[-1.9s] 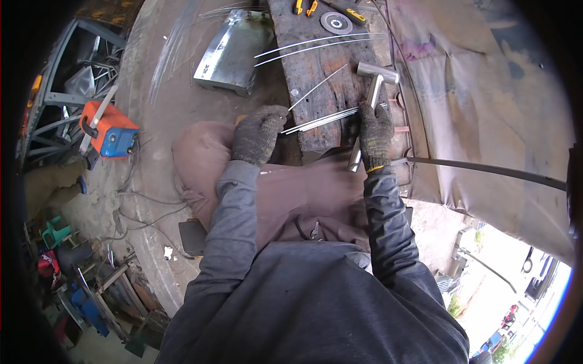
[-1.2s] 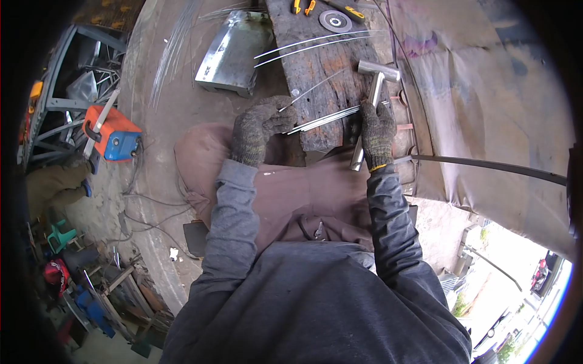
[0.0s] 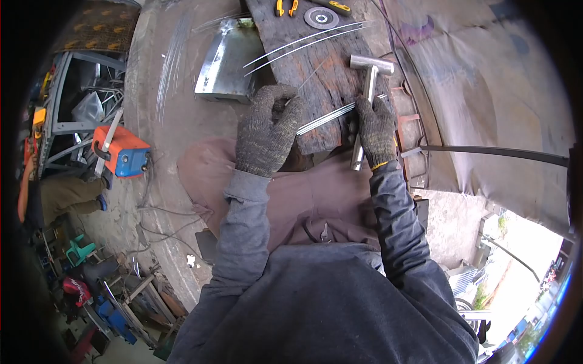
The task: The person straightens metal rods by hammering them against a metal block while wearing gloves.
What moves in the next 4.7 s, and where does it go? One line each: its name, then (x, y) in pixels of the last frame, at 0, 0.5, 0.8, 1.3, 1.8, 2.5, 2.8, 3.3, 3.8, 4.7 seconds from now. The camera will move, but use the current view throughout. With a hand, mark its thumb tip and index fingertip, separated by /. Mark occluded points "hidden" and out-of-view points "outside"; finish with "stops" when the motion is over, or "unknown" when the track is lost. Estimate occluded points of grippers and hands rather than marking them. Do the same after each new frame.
steel T-shaped hammer: (369, 88) (368, 87) (369, 87) (368, 87) (368, 87) (369, 88) (369, 87) (368, 88) (367, 88) (349, 70)
short thin metal rod: (309, 77) (343, 82) hidden hidden hidden hidden hidden hidden (302, 88) (304, 90)
left hand: (296, 106)/(293, 93) (366, 108)/(342, 73) (355, 86)/(330, 64) (351, 88)/(335, 75) (329, 103)/(323, 89) (328, 92)/(320, 79) (345, 81)/(330, 71) (331, 80)/(321, 66) (278, 127)/(273, 124) (281, 127)/(276, 123)

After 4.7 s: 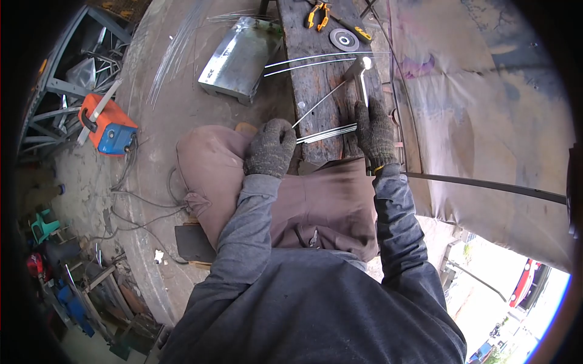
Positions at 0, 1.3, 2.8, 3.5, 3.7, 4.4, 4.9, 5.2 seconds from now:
steel T-shaped hammer: (363, 94) (366, 91) (334, 117) (323, 133) (327, 129) (339, 116) (359, 99) (369, 91)
left hand: (290, 132)/(286, 127) (291, 131)/(290, 123) (297, 127)/(293, 119) (304, 125)/(293, 117) (302, 125)/(292, 116) (298, 127)/(291, 117) stops
right hand: (361, 106)/(368, 104) (360, 103)/(366, 103) (336, 140)/(340, 130) (327, 153)/(328, 140) (332, 151)/(331, 142) (341, 137)/(349, 125) (359, 116)/(362, 112) (367, 105)/(370, 103)

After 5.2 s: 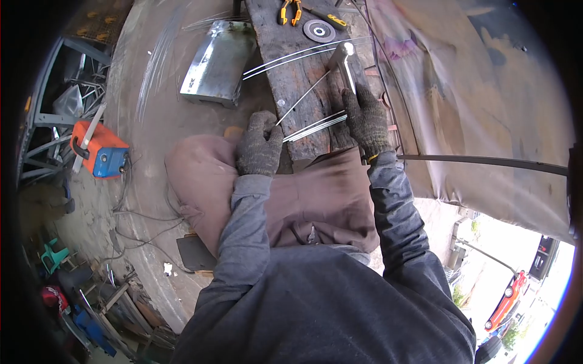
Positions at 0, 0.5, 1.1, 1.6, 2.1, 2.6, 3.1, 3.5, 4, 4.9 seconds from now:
steel T-shaped hammer: (349, 78) (362, 81) (365, 86) stops
short thin metal rod: (303, 96) (304, 93) (341, 91) hidden hidden hidden hidden (340, 34) (341, 50) hidden
left hand: (277, 130)/(270, 118) (275, 127)/(266, 115) (358, 93)/(350, 80) (366, 99)/(353, 82) (347, 80)/(342, 68) (351, 42)/(342, 30) (349, 32)/(336, 23) (361, 48)/(344, 39) (325, 96)/(317, 88) (355, 108)/(336, 73)
right hand: (347, 93)/(352, 90) (360, 93)/(361, 95) (361, 100)/(359, 101) stops

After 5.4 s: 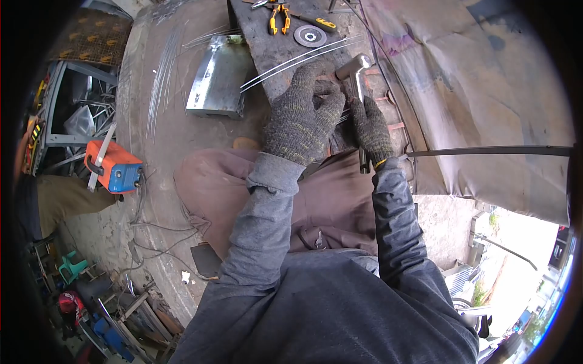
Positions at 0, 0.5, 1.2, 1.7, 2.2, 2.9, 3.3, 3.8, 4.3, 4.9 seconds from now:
steel T-shaped hammer: (358, 88) (359, 89) (358, 88) (358, 88) (358, 88) (351, 85) (336, 80) (330, 87) (319, 104) (300, 130)
short thin metal rod: hidden hidden hidden (324, 85) (324, 84) (295, 99) (294, 99) (296, 101) (298, 101) (301, 98)
left hand: (340, 100)/(325, 69) (345, 100)/(331, 74) (335, 90)/(332, 81) (334, 91)/(328, 80) (330, 91)/(327, 80) (269, 139)/(267, 134) (269, 139)/(268, 135) (271, 138)/(270, 132) stops
right hand: (354, 102)/(355, 100) (354, 102)/(358, 101) (353, 101)/(357, 101) (353, 103)/(356, 102) (353, 102)/(355, 101) (348, 99)/(352, 95) (336, 92)/(339, 94) (331, 102)/(333, 104) (320, 121)/(324, 116) (308, 150)/(307, 143)

